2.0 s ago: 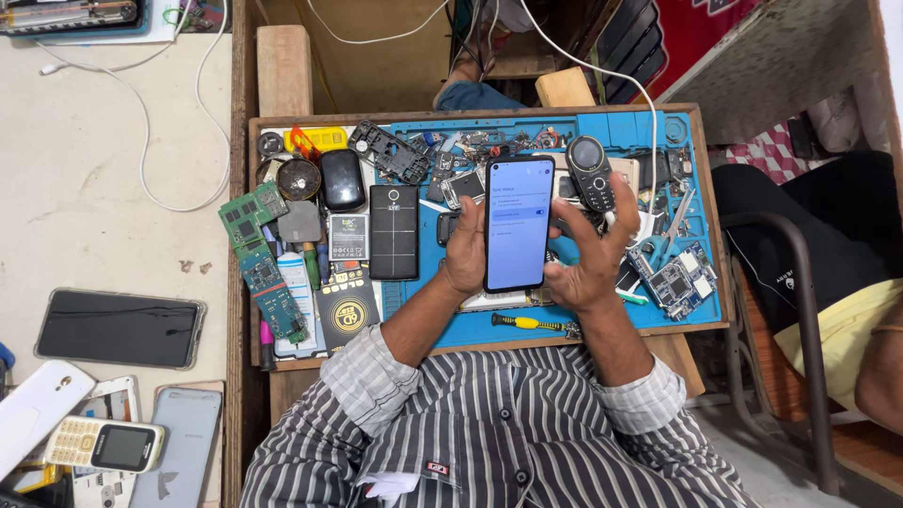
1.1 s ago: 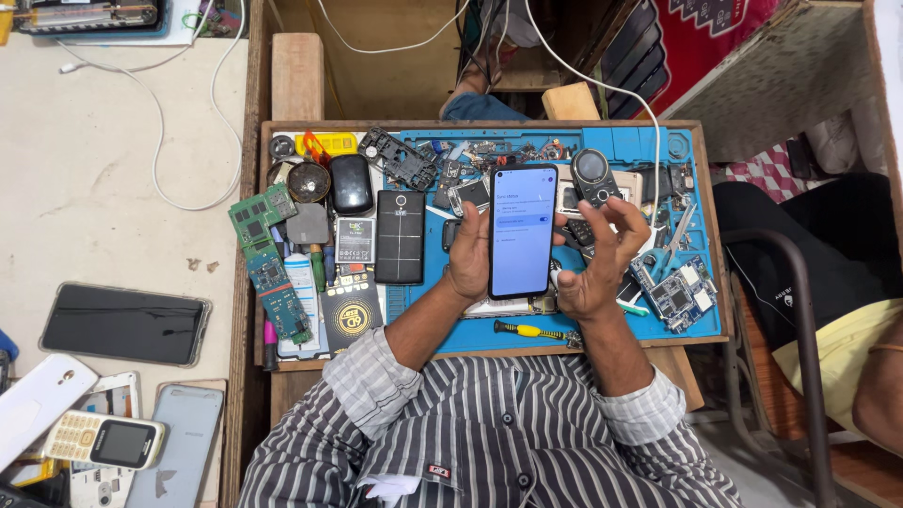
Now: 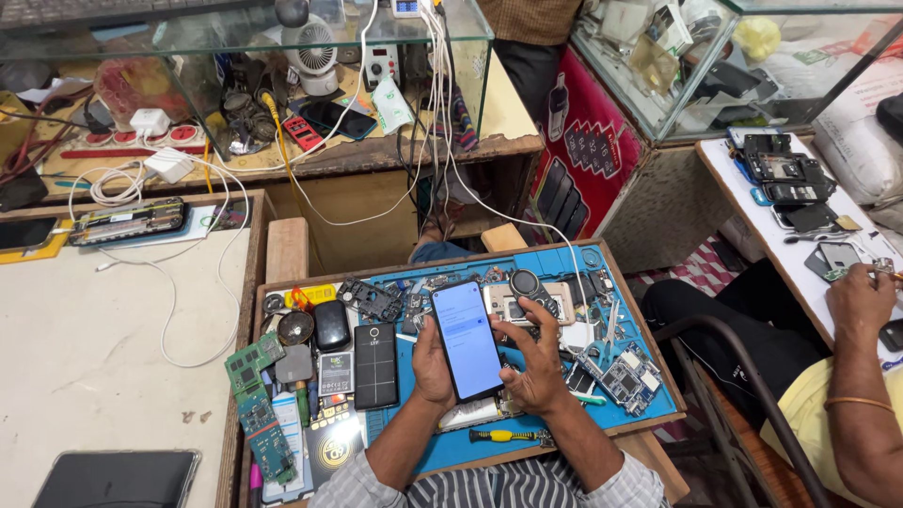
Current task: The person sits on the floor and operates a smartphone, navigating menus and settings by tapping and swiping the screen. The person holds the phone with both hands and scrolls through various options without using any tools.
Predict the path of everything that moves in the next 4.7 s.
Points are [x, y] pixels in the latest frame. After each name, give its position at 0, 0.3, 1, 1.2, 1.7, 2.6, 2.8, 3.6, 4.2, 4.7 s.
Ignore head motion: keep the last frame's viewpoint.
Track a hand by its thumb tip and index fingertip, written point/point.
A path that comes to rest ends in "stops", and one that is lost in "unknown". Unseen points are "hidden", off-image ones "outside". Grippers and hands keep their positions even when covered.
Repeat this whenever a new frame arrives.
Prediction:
black smartphone with lit screen: [467, 340] [466, 342] [463, 335] [452, 334] [455, 321] [453, 320] [455, 320] [462, 310] [477, 314] [490, 321]
left hand: [425, 316]/[477, 308] [417, 317]/[476, 305] [410, 316]/[472, 300] [411, 320]/[456, 294] [413, 306]/[466, 289] [418, 312]/[463, 294] [421, 312]/[467, 296] [421, 307]/[475, 293] [432, 311]/[486, 303] [439, 316]/[497, 308]
right hand: [503, 374]/[496, 324] [501, 374]/[498, 329] [503, 376]/[502, 326] [491, 389]/[498, 330] [484, 377]/[497, 329] [478, 377]/[491, 327] [477, 378]/[491, 327] [502, 344]/[510, 300] [485, 355]/[507, 305] [482, 372]/[502, 304]

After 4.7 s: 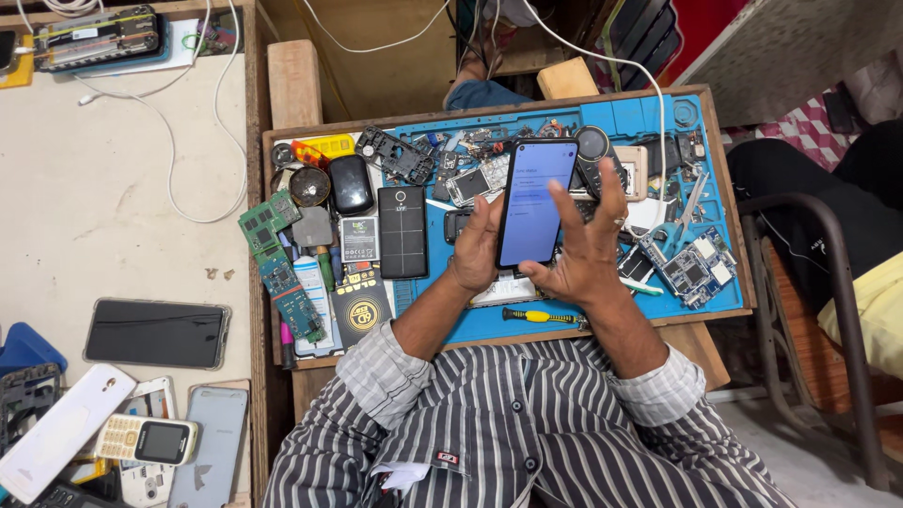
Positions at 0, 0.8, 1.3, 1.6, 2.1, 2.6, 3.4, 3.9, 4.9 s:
black smartphone with lit screen: [536, 203] [523, 200] [520, 198] [519, 198] [520, 198] [523, 204] [513, 209] [512, 211] [515, 197]
left hand: [473, 194]/[546, 186] [463, 188]/[539, 189] [455, 191]/[531, 182] [454, 193]/[530, 182] [453, 196]/[528, 187] [480, 198]/[529, 193] [516, 219]/[526, 198] [511, 219]/[525, 199] [523, 210]/[528, 189]
right hand: [520, 265]/[555, 184] [566, 218]/[578, 171] [530, 247]/[547, 187] [527, 247]/[540, 191] [538, 239]/[542, 192] [541, 239]/[542, 194] [529, 249]/[533, 201] [528, 250]/[530, 203] [530, 244]/[534, 192]

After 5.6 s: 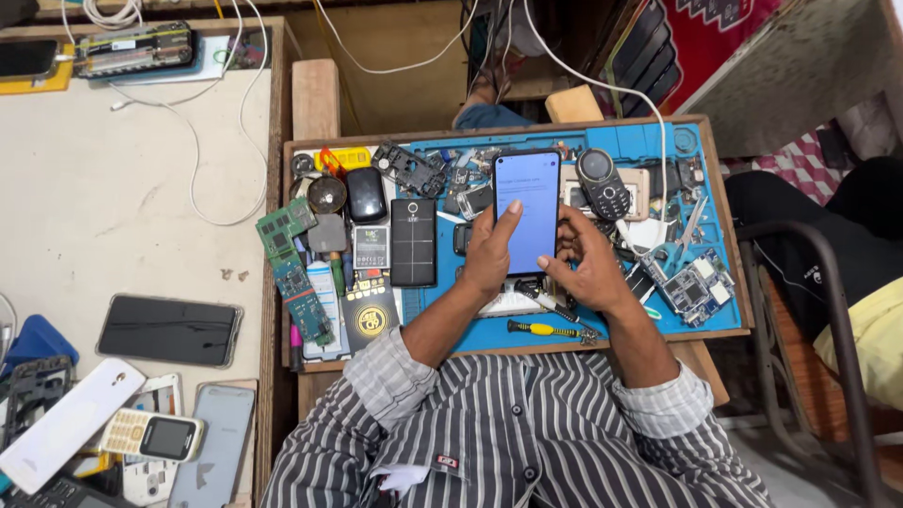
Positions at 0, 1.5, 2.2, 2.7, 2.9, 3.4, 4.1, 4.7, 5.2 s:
left hand: [516, 206]/[535, 205] [478, 209]/[542, 202] [483, 209]/[543, 207] stops
right hand: [539, 260]/[543, 215] [612, 471]/[605, 460] [534, 251]/[563, 199] [538, 266]/[562, 202] [538, 264]/[559, 202] [551, 270]/[565, 200] [556, 292]/[552, 232] [573, 237]/[582, 199] [545, 259]/[583, 178]

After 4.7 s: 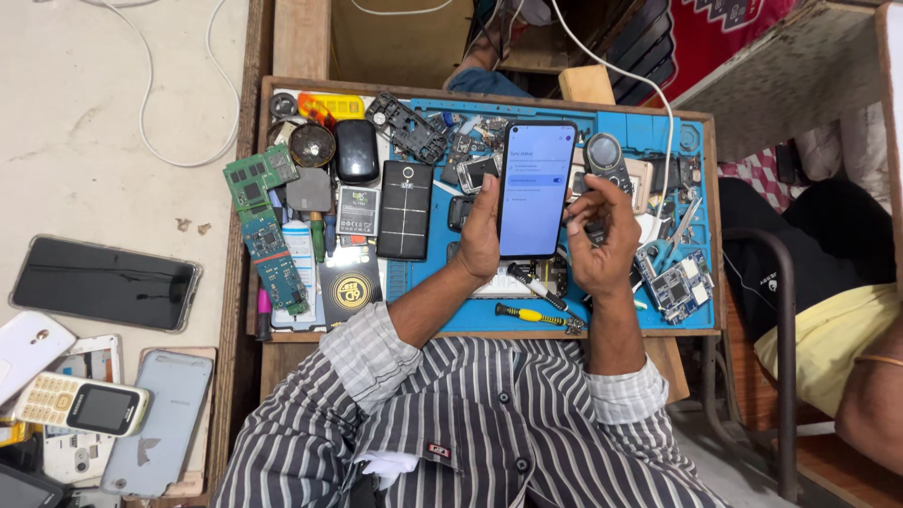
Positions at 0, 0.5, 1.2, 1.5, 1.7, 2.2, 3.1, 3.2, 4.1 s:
left hand: [487, 177]/[541, 186] [491, 180]/[552, 187] [488, 179]/[554, 183] [487, 179]/[552, 187] [498, 183]/[553, 188] [523, 200]/[557, 188] [488, 179]/[545, 180] [489, 179]/[551, 181] [479, 182]/[547, 179]
right hand: [573, 218]/[590, 179] [542, 238]/[595, 157] [556, 238]/[572, 169] [558, 239]/[572, 170] [569, 234]/[572, 169] [573, 230]/[574, 171] [530, 268]/[544, 198] [526, 279]/[537, 201] [570, 252]/[571, 190]

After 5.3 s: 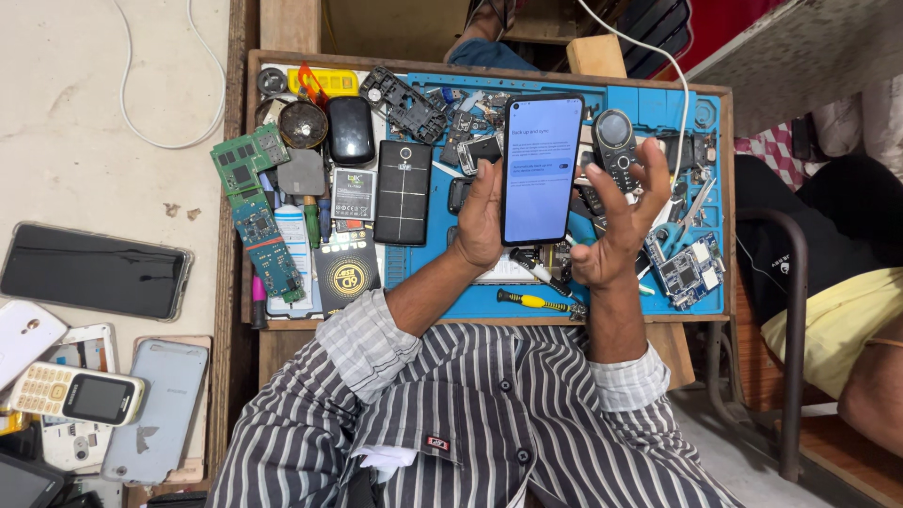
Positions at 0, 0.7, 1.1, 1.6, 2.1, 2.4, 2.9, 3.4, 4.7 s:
right hand: [576, 249]/[587, 167] [551, 270]/[559, 176] [559, 270]/[575, 176] [579, 255]/[592, 170] [573, 256]/[569, 184] [560, 219]/[557, 195] [567, 214]/[576, 181] [567, 210]/[601, 149] [546, 233]/[592, 150]

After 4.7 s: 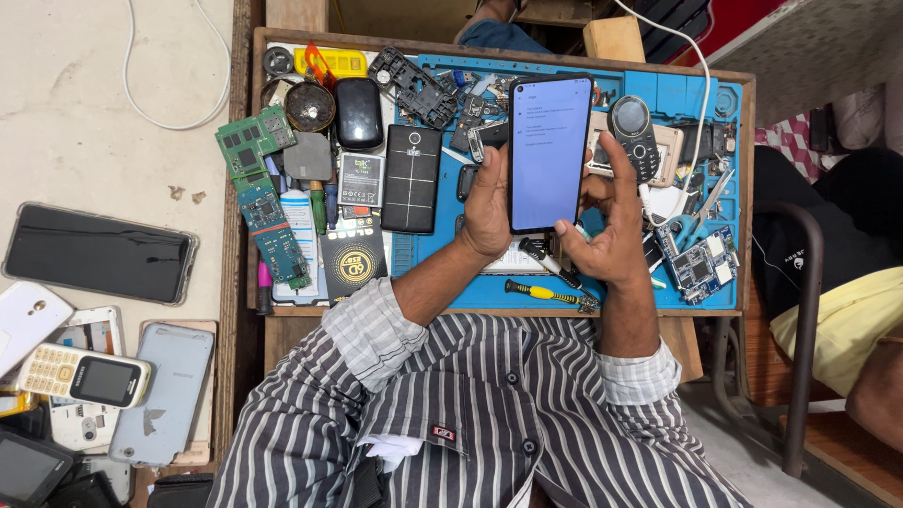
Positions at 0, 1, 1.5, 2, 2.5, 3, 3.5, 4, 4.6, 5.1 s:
left hand: [488, 149]/[564, 143] [488, 150]/[566, 145] [487, 147]/[564, 135] [490, 152]/[571, 134] [480, 144]/[561, 129] [472, 140]/[560, 125] [468, 142]/[562, 128] stops
right hand: [558, 220]/[608, 134] [553, 219]/[610, 133] [587, 193]/[631, 127] [549, 217]/[615, 133] [546, 212]/[543, 189] [584, 195]/[587, 191] [566, 206]/[596, 164] [555, 214]/[651, 130] [568, 207]/[656, 126] [584, 205]/[646, 127]

